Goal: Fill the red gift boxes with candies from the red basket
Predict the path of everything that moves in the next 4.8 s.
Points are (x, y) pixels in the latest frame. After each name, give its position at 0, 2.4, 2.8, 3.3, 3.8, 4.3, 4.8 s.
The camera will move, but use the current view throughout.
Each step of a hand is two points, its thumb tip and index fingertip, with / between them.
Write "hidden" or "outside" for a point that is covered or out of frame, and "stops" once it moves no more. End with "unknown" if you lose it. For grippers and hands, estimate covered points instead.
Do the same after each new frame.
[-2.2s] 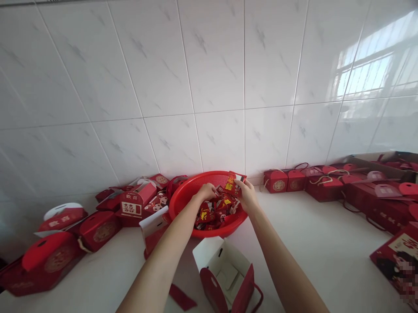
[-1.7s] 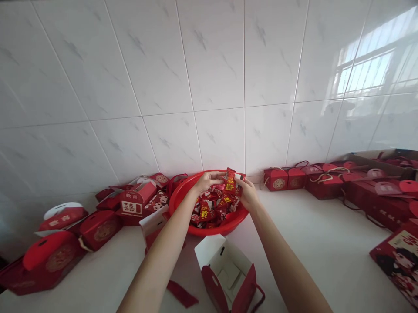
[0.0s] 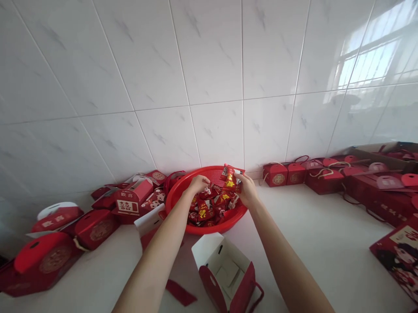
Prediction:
bunch of red and yellow wrapped candies: (231, 178) (204, 262) (222, 273) (218, 277) (222, 283) hidden hidden
right hand: (232, 173)/(235, 175) (203, 264)/(200, 263) (231, 241)/(220, 244) (224, 282)/(225, 287) (245, 281)/(246, 268) (245, 250)/(240, 237) (241, 262)/(239, 260)

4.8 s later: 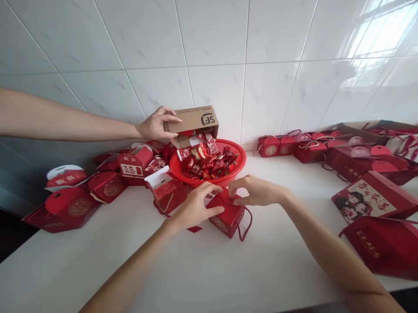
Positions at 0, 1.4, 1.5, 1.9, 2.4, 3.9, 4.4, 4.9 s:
red gift box with gold emblem and rope handle: (227, 215) (262, 183) (262, 183) (260, 184) (294, 153) (281, 150) (292, 155) (292, 155)
left hand: (224, 207)/(224, 194) (239, 218)/(241, 205) (239, 222)/(242, 212) (237, 225)/(243, 219) (237, 227)/(244, 222) (236, 228)/(243, 226) (161, 176)/(159, 174) (140, 160)/(142, 156)
right hand: (235, 202)/(234, 201) (282, 177)/(272, 169) (277, 176)/(270, 164) (257, 181)/(257, 166) (283, 158)/(300, 152) (271, 151)/(270, 148) (232, 173)/(230, 174) (219, 196)/(216, 197)

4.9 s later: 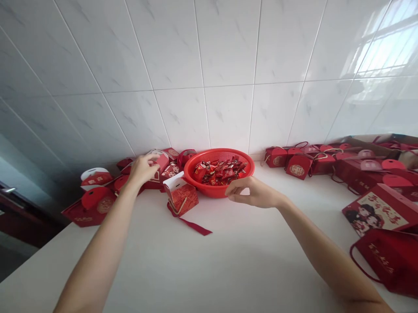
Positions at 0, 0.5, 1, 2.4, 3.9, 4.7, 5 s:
red gift box with white double-happiness label: (154, 168) (181, 186) (237, 223) (237, 216) (235, 219) stops
right hand: (231, 199)/(228, 200) (249, 180)/(246, 180) (254, 165)/(247, 167) (251, 201)/(242, 192) (246, 166)/(253, 165) (245, 161)/(245, 163) (245, 162)/(245, 164)

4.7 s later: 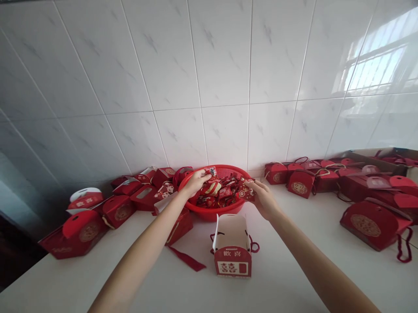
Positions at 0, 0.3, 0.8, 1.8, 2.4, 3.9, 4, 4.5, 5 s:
bunch of red patterned candy packets: (245, 190) (245, 190) (245, 191) (244, 192) (245, 190) (244, 190) (242, 190) (240, 200) (238, 227)
left hand: (214, 175)/(214, 175) (209, 177)/(211, 168) (213, 200)/(218, 198) (215, 209)/(221, 206) (216, 192)/(218, 185) (219, 181)/(220, 180) (221, 181)/(222, 179) (218, 185)/(223, 189) (210, 226)/(221, 221)
right hand: (242, 182)/(243, 183) (242, 182)/(243, 184) (242, 183)/(242, 184) (241, 183)/(238, 182) (242, 182)/(240, 183) (242, 184)/(240, 181) (242, 183)/(239, 180) (238, 194)/(232, 186) (233, 229)/(229, 220)

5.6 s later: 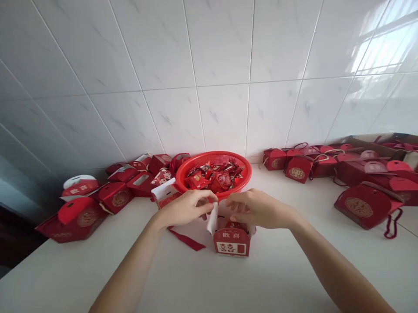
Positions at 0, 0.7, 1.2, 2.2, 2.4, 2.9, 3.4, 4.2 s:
left hand: (213, 204)/(217, 204) (228, 169)/(226, 173) (215, 166)/(213, 171) (218, 220)/(217, 227) (221, 235)/(218, 229) (234, 236)/(243, 231) (233, 233)/(237, 233) (227, 214)/(223, 203)
right hand: (233, 216)/(225, 213) (261, 171)/(259, 176) (262, 170)/(259, 175) (240, 216)/(243, 216) (245, 216)/(246, 215) (237, 214)/(230, 213) (242, 218)/(226, 201) (239, 214)/(230, 208)

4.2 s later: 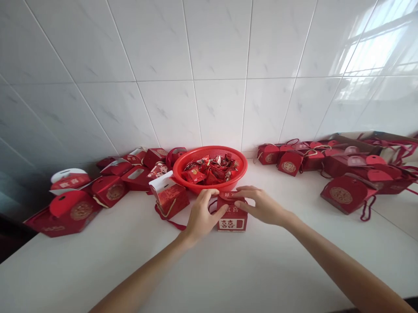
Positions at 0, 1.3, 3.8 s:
red gift box with white double-happiness label: (231, 213) (239, 211) (271, 160)
left hand: (225, 203)/(221, 193) (231, 182)/(236, 170) (260, 259)/(268, 259)
right hand: (236, 202)/(228, 198) (248, 187)/(248, 180) (284, 163)/(287, 165)

